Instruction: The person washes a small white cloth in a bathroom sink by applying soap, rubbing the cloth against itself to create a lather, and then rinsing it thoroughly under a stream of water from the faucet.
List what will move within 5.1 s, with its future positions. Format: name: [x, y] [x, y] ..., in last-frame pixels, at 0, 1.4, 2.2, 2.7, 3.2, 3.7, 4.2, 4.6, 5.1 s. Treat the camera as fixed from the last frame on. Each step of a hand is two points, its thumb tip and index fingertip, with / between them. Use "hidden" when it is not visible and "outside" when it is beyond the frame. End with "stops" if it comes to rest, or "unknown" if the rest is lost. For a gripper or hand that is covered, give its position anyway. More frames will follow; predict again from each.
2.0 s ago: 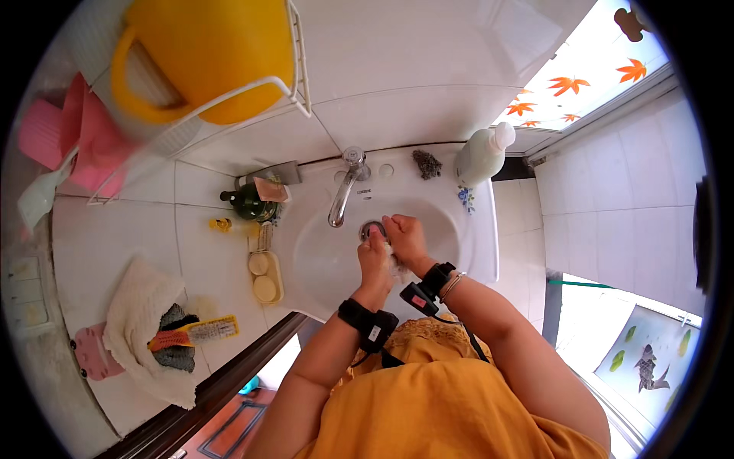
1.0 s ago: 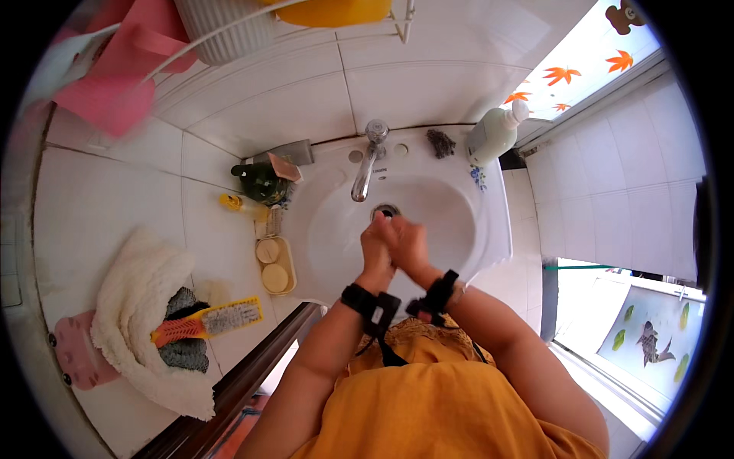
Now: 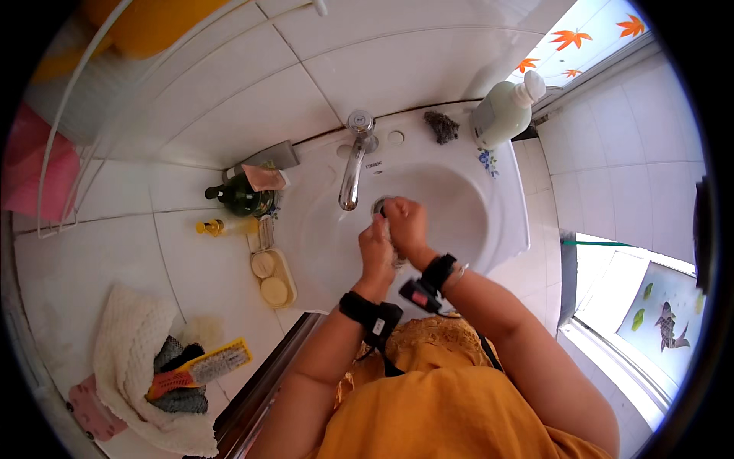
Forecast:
small white cloth: [391, 240] [386, 238] [365, 228] [386, 245] [381, 247] [390, 243] [380, 239] [384, 235] [388, 231]
left hand: [375, 212]/[392, 224] [387, 217]/[399, 227] [358, 217]/[373, 224] [375, 217]/[391, 224] [377, 220]/[392, 225] [359, 216]/[375, 219] [364, 235]/[368, 230] [361, 233]/[365, 229] [352, 210]/[365, 212]
right hand: [382, 204]/[386, 215] [383, 206]/[387, 216] [363, 236]/[369, 241] [380, 206]/[384, 220] [374, 218]/[381, 229] [397, 199]/[403, 209] [395, 224]/[395, 223] [407, 207]/[406, 216] [410, 193]/[404, 206]

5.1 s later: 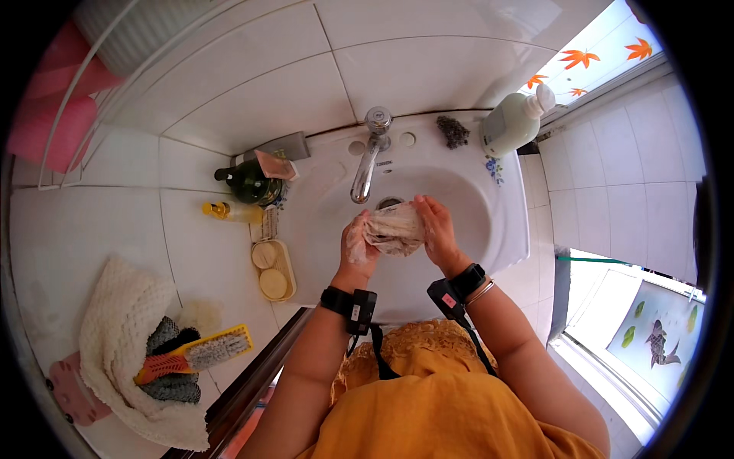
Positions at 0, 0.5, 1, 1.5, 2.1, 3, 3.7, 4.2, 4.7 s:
small white cloth: [395, 229] [374, 229] [393, 241] [377, 235] [388, 243] [388, 243] [394, 229] [393, 248] [382, 250]
left hand: [360, 206]/[373, 210] [359, 218]/[373, 221] [382, 212]/[396, 224] [376, 217]/[389, 223] [350, 219]/[359, 217] [379, 215]/[393, 217] [364, 213]/[380, 221] [385, 222]/[397, 224] [377, 219]/[391, 231]
right hand: [420, 194]/[412, 206] [356, 234]/[371, 246] [390, 201]/[394, 217] [377, 221]/[384, 232] [412, 207]/[406, 211] [386, 203]/[390, 219] [370, 232]/[374, 240] [395, 210]/[395, 219] [380, 219]/[382, 230]

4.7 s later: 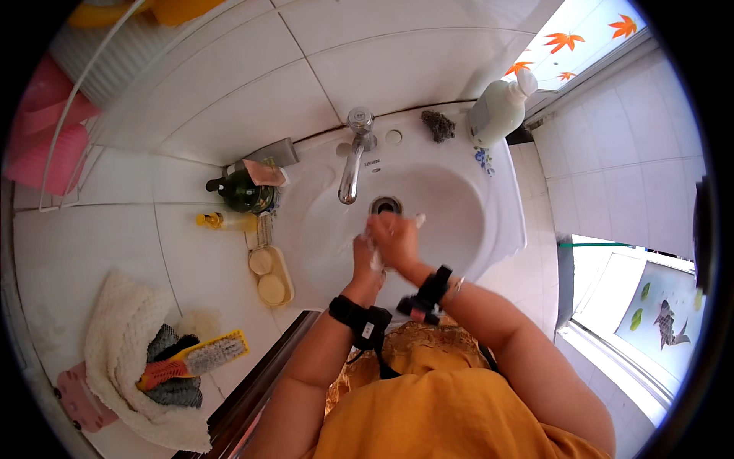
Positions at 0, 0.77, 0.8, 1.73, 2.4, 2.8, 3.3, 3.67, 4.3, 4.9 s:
small white cloth: [377, 248] [379, 246] [397, 229] [381, 223] [383, 244] [388, 242] [378, 247] [387, 241] [381, 243] [389, 237]
right hand: [373, 216]/[376, 228] [377, 229]/[391, 233] [369, 237]/[383, 240] [369, 217]/[376, 227] [376, 201]/[378, 215] [384, 200]/[388, 211] [370, 208]/[376, 217] [374, 202]/[379, 214] [372, 199]/[378, 212] [383, 192]/[387, 203]

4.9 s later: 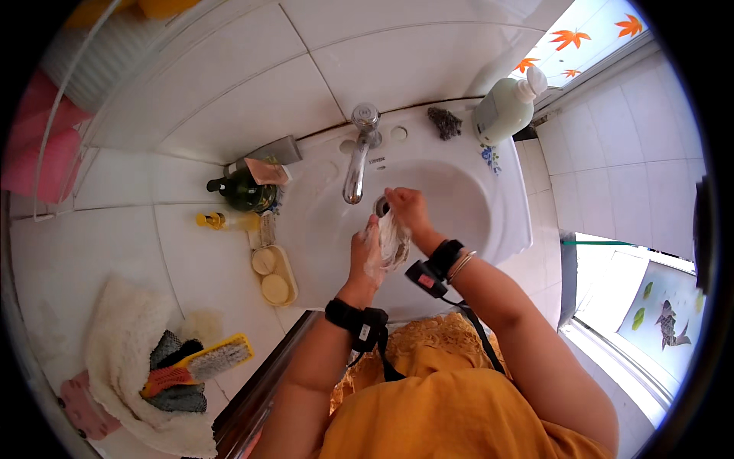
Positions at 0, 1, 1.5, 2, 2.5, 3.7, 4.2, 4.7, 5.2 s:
left hand: [372, 214]/[388, 216] [367, 230]/[373, 222] [381, 226]/[404, 223] [374, 215]/[386, 211] [384, 217]/[395, 214] [378, 222]/[385, 222] [374, 224]/[378, 223] [384, 238]/[379, 227] [373, 217]/[382, 216]
right hand: [385, 192]/[390, 203] [427, 188]/[409, 192] [408, 196]/[397, 203] [381, 198]/[386, 210] [400, 197]/[388, 210] [384, 196]/[383, 208] [400, 190]/[401, 197] [406, 203]/[405, 195] [378, 200]/[382, 207]

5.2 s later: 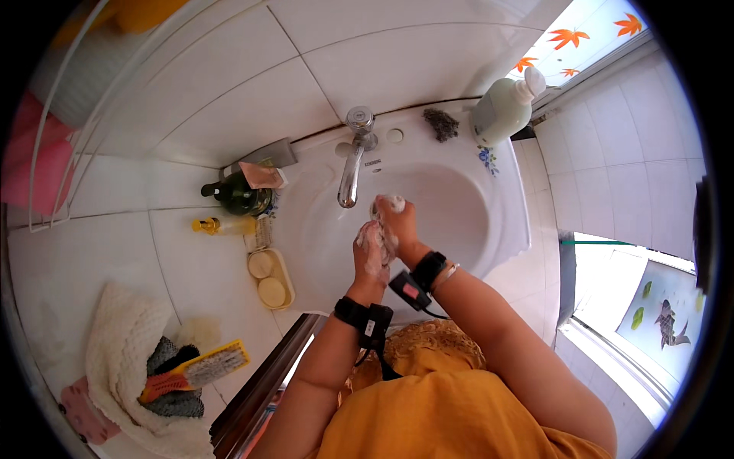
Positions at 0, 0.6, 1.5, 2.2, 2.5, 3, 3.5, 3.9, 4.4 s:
small white cloth: [382, 234] [371, 235] [398, 230] [374, 231] [377, 231] [369, 234] [366, 232] [381, 228] [372, 233]
left hand: [371, 219]/[380, 218] [366, 226]/[379, 221] [381, 256]/[380, 242] [359, 219]/[373, 214] [366, 223]/[377, 219] [357, 221]/[371, 218] [361, 225]/[371, 222] [361, 223]/[372, 223] [360, 216]/[375, 218]
right hand: [376, 201]/[379, 209] [353, 237]/[366, 221] [401, 199]/[409, 194] [364, 216]/[373, 213] [369, 206]/[377, 209] [366, 207]/[372, 213] [357, 222]/[368, 219] [396, 198]/[387, 200] [355, 227]/[368, 217]

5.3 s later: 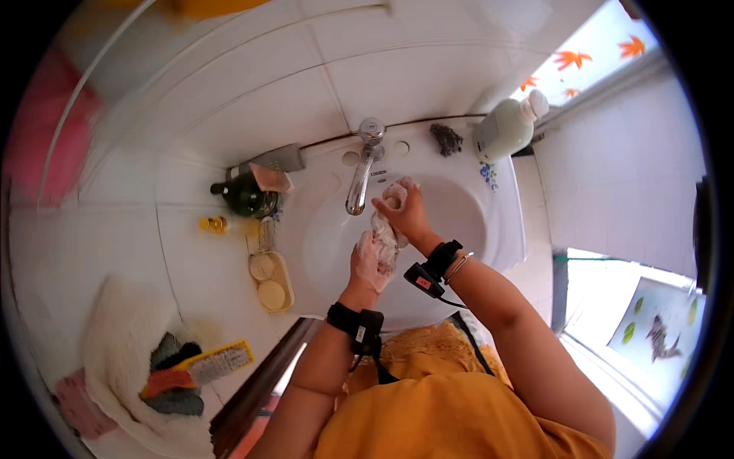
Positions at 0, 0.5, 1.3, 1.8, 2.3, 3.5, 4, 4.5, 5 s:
small white cloth: [387, 229] [379, 254] [359, 261] [359, 234] [399, 195] [368, 233] [360, 229] [365, 234] [370, 239]
left hand: [370, 226]/[382, 228] [360, 244]/[369, 252] [341, 259]/[352, 261] [340, 225]/[352, 230] [385, 199]/[385, 189] [354, 217]/[365, 217] [342, 223]/[345, 224] [344, 214]/[360, 209] [359, 219]/[369, 219]
right hand: [379, 199]/[393, 188] [367, 138]/[393, 120] [338, 193]/[346, 208] [371, 211]/[363, 209] [411, 191]/[408, 184] [362, 206]/[365, 215] [375, 203]/[370, 203] [349, 225]/[348, 218] [361, 206]/[365, 210]

